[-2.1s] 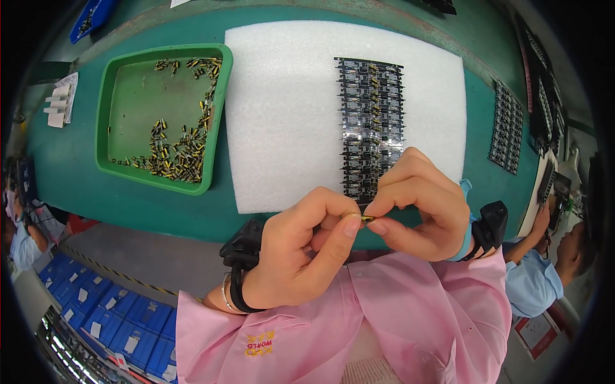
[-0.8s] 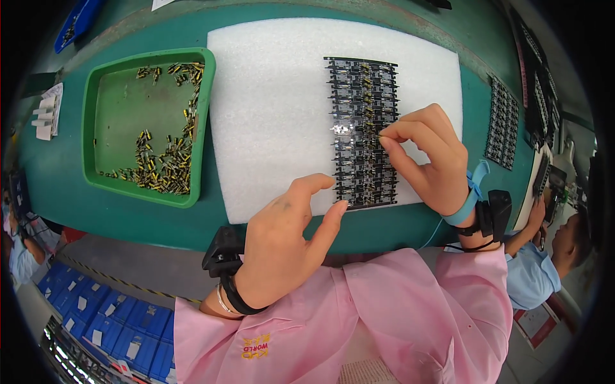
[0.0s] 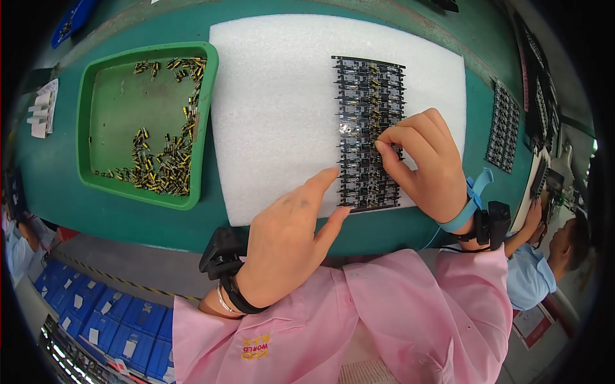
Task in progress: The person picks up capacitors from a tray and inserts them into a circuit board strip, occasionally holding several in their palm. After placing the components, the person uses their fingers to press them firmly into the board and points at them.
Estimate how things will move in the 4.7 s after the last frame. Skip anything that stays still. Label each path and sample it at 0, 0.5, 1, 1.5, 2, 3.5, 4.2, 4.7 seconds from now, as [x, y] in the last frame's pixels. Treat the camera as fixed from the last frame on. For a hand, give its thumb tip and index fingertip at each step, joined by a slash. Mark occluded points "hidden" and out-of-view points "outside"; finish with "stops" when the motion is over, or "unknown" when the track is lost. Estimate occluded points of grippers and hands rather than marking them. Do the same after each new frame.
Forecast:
black and yellow capacitor: [376, 142] [372, 142] [382, 144] [387, 131] [395, 121] [419, 136] [418, 142] hidden
left hand: [338, 212]/[330, 168] [338, 210]/[332, 169] [340, 213]/[338, 171] [351, 196]/[358, 150] [365, 180]/[373, 135] unknown
right hand: [388, 146]/[389, 138] [383, 144]/[384, 136] [404, 153]/[402, 139] [412, 151]/[395, 127] [411, 139]/[402, 118] [448, 157]/[433, 134] [444, 172]/[432, 146] [427, 284]/[434, 289]

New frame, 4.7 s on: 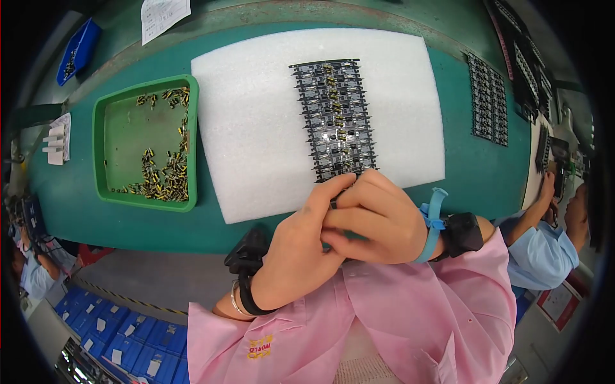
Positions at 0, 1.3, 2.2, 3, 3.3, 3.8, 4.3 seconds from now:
black and yellow capacitor: hidden hidden hidden [310, 225] [315, 223] [315, 213] [315, 137]
left hand: [341, 233]/[345, 174] [320, 238]/[310, 176] [324, 238]/[309, 173] [305, 229]/[310, 217] [307, 225]/[312, 226] [309, 218]/[307, 211] [293, 192]/[283, 169]
right hand: [344, 227]/[332, 221] [314, 233]/[304, 223] [323, 237]/[311, 232] [317, 232]/[323, 218] [322, 232]/[327, 216] [332, 210]/[329, 200] [329, 138]/[327, 133]

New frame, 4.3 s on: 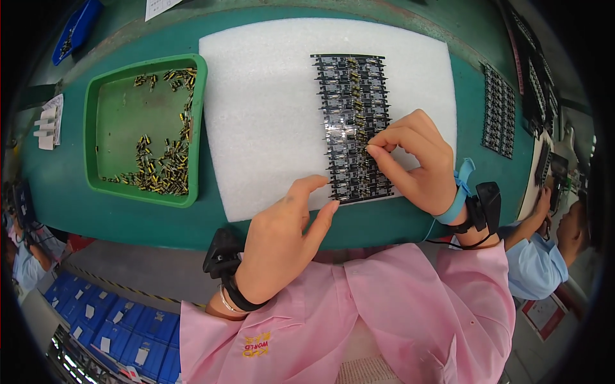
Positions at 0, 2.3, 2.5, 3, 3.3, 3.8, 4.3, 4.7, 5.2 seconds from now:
black and yellow capacitor: [367, 147] [347, 142] [365, 148] [363, 150] [361, 151] [366, 142] hidden hidden hidden
left hand: [332, 207]/[322, 179] [314, 202]/[304, 157] [325, 206]/[315, 162] [329, 203]/[320, 160] [327, 206]/[318, 159] [332, 201]/[325, 154] [344, 189]/[339, 142] [372, 230]/[375, 169] [383, 300]/[392, 224]
right hand: [379, 148]/[380, 143] [375, 160]/[351, 139] [387, 158]/[377, 144] [374, 155]/[374, 144] [371, 156]/[368, 147] [385, 153]/[374, 138] [399, 140]/[382, 119] [428, 193]/[431, 175] [381, 302]/[389, 300]

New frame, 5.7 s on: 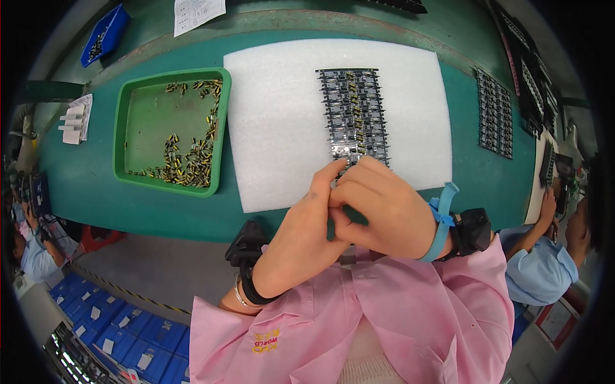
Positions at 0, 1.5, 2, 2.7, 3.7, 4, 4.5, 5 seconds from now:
black and yellow capacitor: hidden [336, 183] [336, 180] [360, 147] [337, 137] [334, 138] [325, 140] [322, 143]
left hand: [344, 225]/[339, 159] [327, 186]/[327, 186] [327, 187]/[323, 185] [321, 180]/[313, 173] [315, 174]/[308, 136] [312, 175]/[304, 137] [305, 175]/[297, 139] [303, 178]/[295, 143]
right hand: [341, 213]/[338, 201] [346, 186]/[343, 175] [347, 182]/[342, 171] [367, 151]/[368, 143] [347, 140]/[343, 133] [345, 141]/[339, 133] [336, 143]/[329, 136] [336, 146]/[328, 137]

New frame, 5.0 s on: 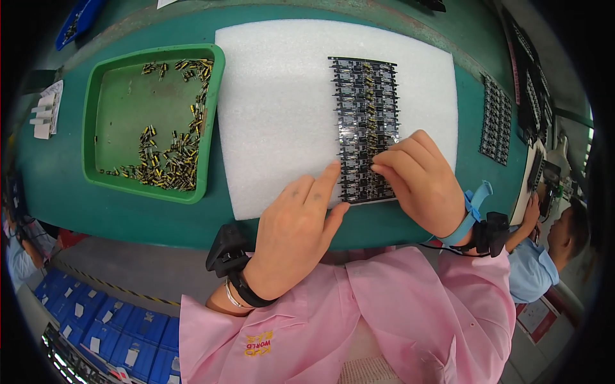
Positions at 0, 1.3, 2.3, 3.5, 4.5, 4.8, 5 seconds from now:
black and yellow capacitor: [372, 163] [407, 167] hidden hidden hidden hidden hidden
black and yellow capacitor: hidden hidden hidden [404, 256] [392, 190] [389, 190] [386, 189]
left hand: [340, 206]/[337, 160] [373, 211]/[391, 165] [401, 279]/[412, 207] [415, 276]/[411, 278] [364, 231]/[364, 187] [360, 231]/[359, 187] [357, 231]/[353, 190]
right hand: [388, 169]/[384, 158] [423, 187]/[415, 166] [403, 279]/[409, 276] [428, 275]/[438, 271] [408, 201]/[413, 197] [404, 200]/[409, 197] [401, 199]/[405, 196]

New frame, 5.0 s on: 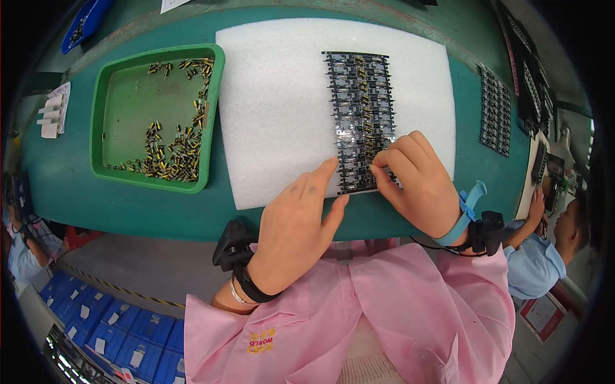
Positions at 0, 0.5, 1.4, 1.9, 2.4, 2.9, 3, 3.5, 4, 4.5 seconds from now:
black and yellow capacitor: [370, 164] [361, 162] [373, 163] [388, 175] [388, 175] [390, 178] [388, 176] [387, 173] [381, 168] hidden
left hand: [340, 199]/[332, 158] [332, 194]/[327, 153] [342, 188]/[340, 150] [358, 204]/[356, 161] [394, 251]/[401, 182] [384, 209]/[377, 164] [383, 207]/[374, 164] unknown
right hand: [382, 168]/[383, 162] [369, 164]/[368, 158] [397, 176]/[379, 160] [418, 180]/[406, 169] [418, 206]/[422, 200] [411, 183]/[415, 177] [408, 182]/[413, 175] [404, 177]/[413, 171] [396, 172]/[405, 168] [401, 235]/[409, 224]

